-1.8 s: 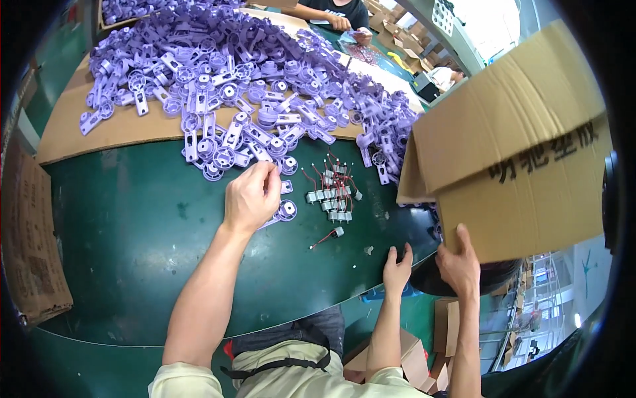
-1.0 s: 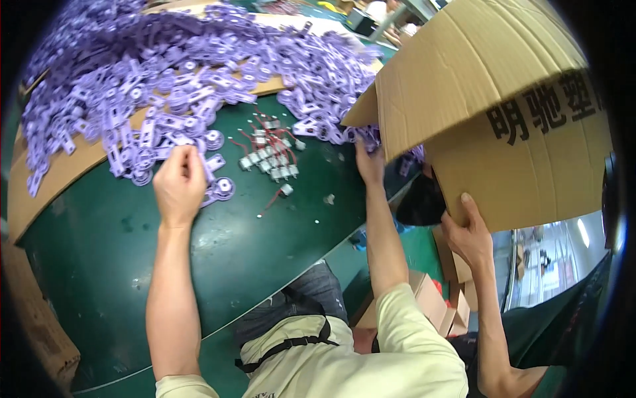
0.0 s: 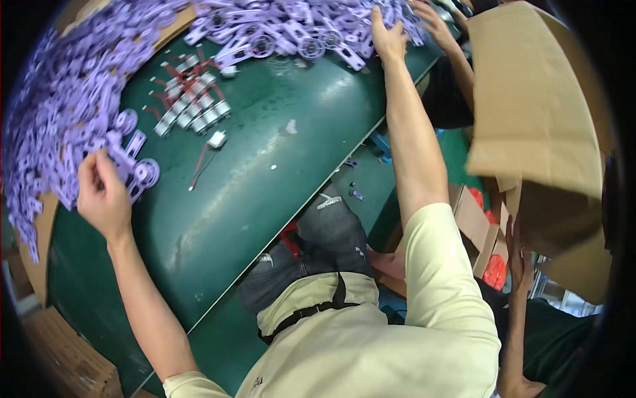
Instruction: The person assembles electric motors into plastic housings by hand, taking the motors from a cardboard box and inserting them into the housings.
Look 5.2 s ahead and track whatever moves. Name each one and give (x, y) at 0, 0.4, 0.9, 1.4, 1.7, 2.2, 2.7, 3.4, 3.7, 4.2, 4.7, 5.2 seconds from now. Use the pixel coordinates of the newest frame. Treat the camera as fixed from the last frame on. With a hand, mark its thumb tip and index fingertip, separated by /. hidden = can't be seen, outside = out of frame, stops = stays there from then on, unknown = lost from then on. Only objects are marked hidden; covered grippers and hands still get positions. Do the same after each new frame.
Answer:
purple plastic housing: (356, 194) (356, 194) (356, 194) (356, 198) (406, 180) (402, 182) (363, 166) (320, 160) (316, 166) (342, 174) (420, 148) (231, 119)
purple plastic housing: hidden hidden (404, 169) (404, 169) (404, 169) (397, 175) (354, 160) (346, 165) (343, 167) (337, 171) (415, 154) (212, 139)
purple plastic housing: (350, 163) (350, 163) (350, 163) (350, 163) (350, 163) (350, 163) (350, 163) (343, 166) (340, 167) (334, 169) (411, 155) (199, 141)
purple plastic housing: hidden (313, 160) (313, 160) (313, 160) (313, 160) (313, 160) (313, 160) (305, 157) (300, 161) (331, 170) (406, 155) (184, 149)
left hand: (101, 156)/(102, 151) (249, 135)/(257, 117) (357, 88)/(376, 64) (326, 54)/(347, 8) (304, 178)/(307, 170) (308, 188)/(308, 187) (306, 189)/(306, 187) (312, 179)/(308, 178) (299, 180)/(308, 181) (325, 154)/(330, 144) (414, 115)/(421, 96) (173, 139)/(208, 117)
right hand: (375, 10)/(400, 21) (424, 146)/(427, 147) (345, 201)/(348, 203) (337, 196)/(342, 196) (392, 174)/(397, 174) (391, 179)/(397, 183) (346, 169)/(351, 167) (307, 164)/(308, 163) (304, 167)/(302, 168) (333, 175)/(334, 177) (406, 161)/(404, 152) (223, 164)/(204, 143)

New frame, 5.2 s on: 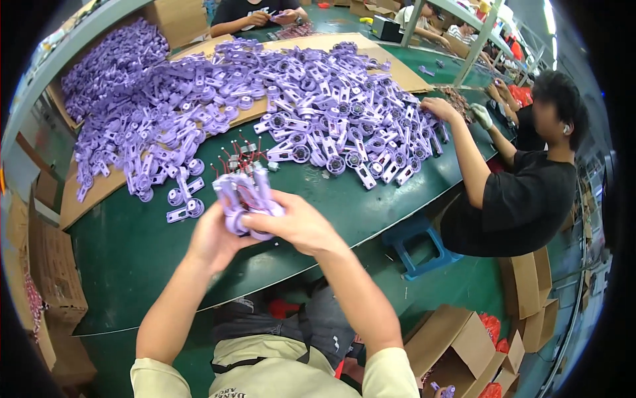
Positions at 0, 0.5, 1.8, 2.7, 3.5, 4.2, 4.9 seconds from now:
purple plastic housing: (260, 197) (250, 190) (231, 227) (245, 157) (197, 170) (220, 164) (231, 170)
purple plastic housing: (246, 204) (248, 225) (259, 239) stops
purple plastic housing: (238, 202) (240, 204) (251, 234) stops
purple plastic housing: (229, 202) (211, 200) (188, 196) stops
left hand: (224, 193)/(253, 189) (208, 215)/(210, 199) (191, 227)/(179, 208) (251, 193)/(243, 180) (186, 164)/(200, 155) (208, 169)/(220, 162) (229, 179)/(226, 169)
right hand: (245, 221)/(242, 204) (265, 185)/(253, 194) (352, 279)/(358, 285) (248, 162)/(248, 159) (223, 203)/(205, 186) (240, 173)/(235, 155) (237, 176)/(238, 161)

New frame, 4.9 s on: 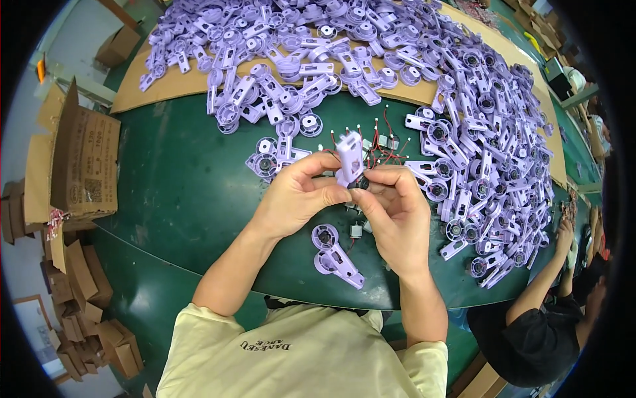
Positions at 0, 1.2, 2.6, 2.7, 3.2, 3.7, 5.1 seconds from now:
purple plastic housing: (338, 269) (338, 269) (338, 269) (338, 269) (338, 269) (343, 241) (350, 176)
purple plastic housing: (332, 249) (332, 249) (344, 237) (345, 229) hidden hidden hidden
left hand: (346, 190)/(347, 164) (349, 196)/(357, 171) (321, 243)/(339, 224) (322, 237)/(337, 219) (324, 282)/(332, 252) (327, 236)/(337, 214) (345, 201)/(354, 176)
right hand: (358, 192)/(370, 176) (367, 181)/(367, 170) (353, 251)/(361, 252) (359, 231)/(363, 236) (505, 167)/(499, 166) (363, 238)/(353, 225) (361, 208)/(371, 188)

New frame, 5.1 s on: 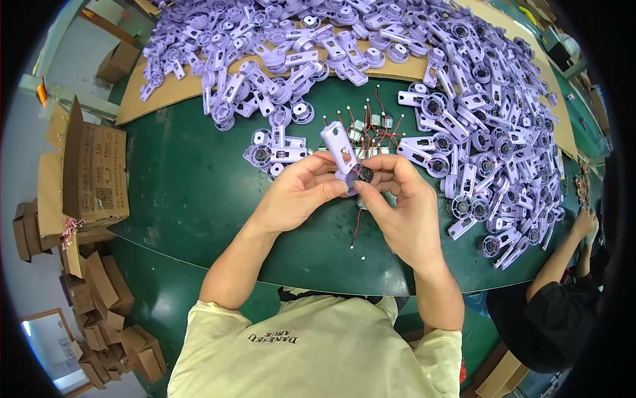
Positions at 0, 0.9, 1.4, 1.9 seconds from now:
purple plastic housing: (342, 156) (337, 155) (357, 157) (365, 152)
small black motor: (364, 174) (349, 180) (363, 182) (374, 179)
left hand: (340, 182)/(348, 157) (346, 184)/(351, 157) (355, 193)/(357, 164) (368, 192)/(367, 172)
right hand: (356, 188)/(365, 167) (361, 188)/(368, 171) (365, 176)/(365, 159) (374, 178)/(377, 160)

